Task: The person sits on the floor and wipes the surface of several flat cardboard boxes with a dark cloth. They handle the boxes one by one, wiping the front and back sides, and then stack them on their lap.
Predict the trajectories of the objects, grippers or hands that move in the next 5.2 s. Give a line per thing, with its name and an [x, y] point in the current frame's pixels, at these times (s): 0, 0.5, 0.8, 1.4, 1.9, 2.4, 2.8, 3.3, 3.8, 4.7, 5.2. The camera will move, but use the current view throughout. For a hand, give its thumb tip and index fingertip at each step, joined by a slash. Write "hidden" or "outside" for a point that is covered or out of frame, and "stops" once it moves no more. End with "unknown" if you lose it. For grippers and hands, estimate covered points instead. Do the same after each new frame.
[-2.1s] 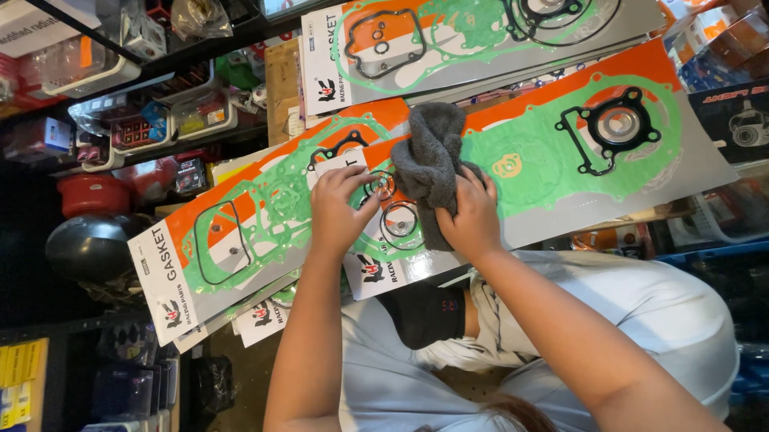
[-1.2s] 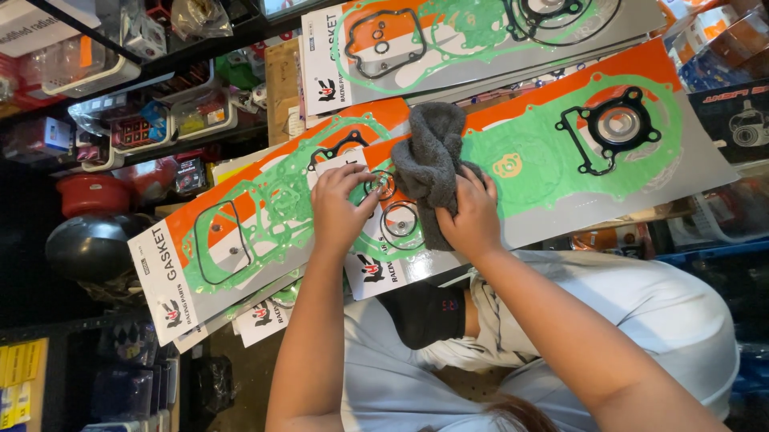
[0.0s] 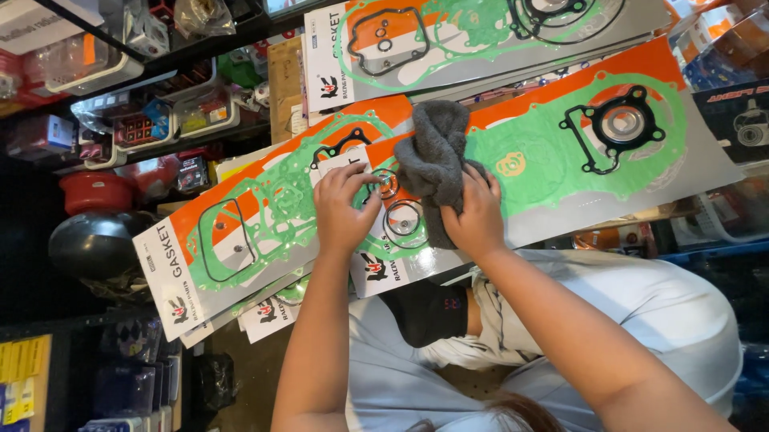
dark gray cloth: [435, 162] [435, 165] [418, 196] [408, 176] [405, 179] [406, 181] [410, 182] [460, 152] [409, 179] [477, 141] [408, 176]
left hand: [380, 193]/[381, 183] [366, 196]/[380, 185] [366, 195]/[378, 186] [373, 196]/[377, 187] [375, 197]/[378, 189] [374, 196]/[378, 189] [375, 196]/[378, 188] [371, 194]/[383, 186] [370, 195]/[380, 186] [365, 196]/[378, 179] [379, 178]/[365, 144]
right hand: [438, 198]/[452, 175] [439, 196]/[451, 171] [420, 230]/[417, 195] [410, 220]/[414, 194] [407, 225]/[411, 201] [410, 224]/[415, 204] [411, 219]/[415, 198] [457, 177]/[462, 151] [416, 221]/[414, 173] [476, 169]/[474, 150] [423, 235]/[411, 195]

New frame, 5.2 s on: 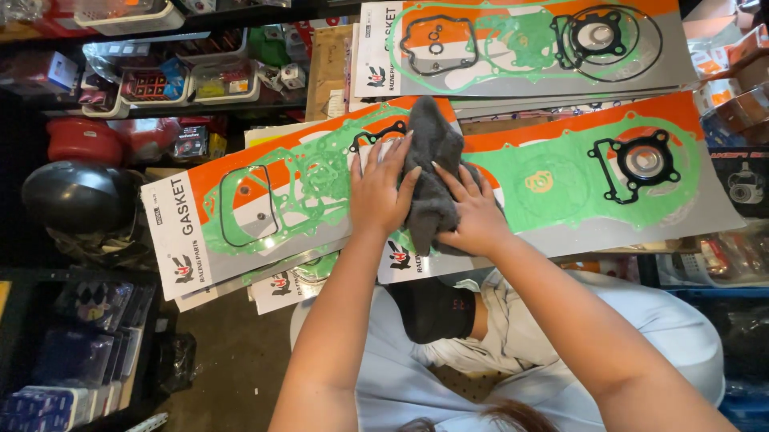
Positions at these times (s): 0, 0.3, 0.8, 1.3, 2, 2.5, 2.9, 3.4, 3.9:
dark gray cloth: [434, 176] [446, 208] [588, 155] [446, 196] [630, 141] [448, 166] [567, 139] [648, 117] [614, 155]
left hand: [420, 169]/[410, 135] [423, 168]/[401, 132] [421, 169]/[396, 134] [412, 178]/[379, 133] [404, 175]/[385, 139] [405, 176]/[386, 139] [401, 170]/[382, 140] [400, 166]/[372, 136] [377, 166]/[343, 133]
right hand: [438, 235]/[433, 195] [456, 270]/[444, 234] [568, 190]/[596, 146] [437, 244]/[444, 185] [613, 162]/[661, 145] [426, 200]/[448, 162] [561, 145]/[588, 138] [630, 122]/[671, 120] [597, 189]/[630, 172]

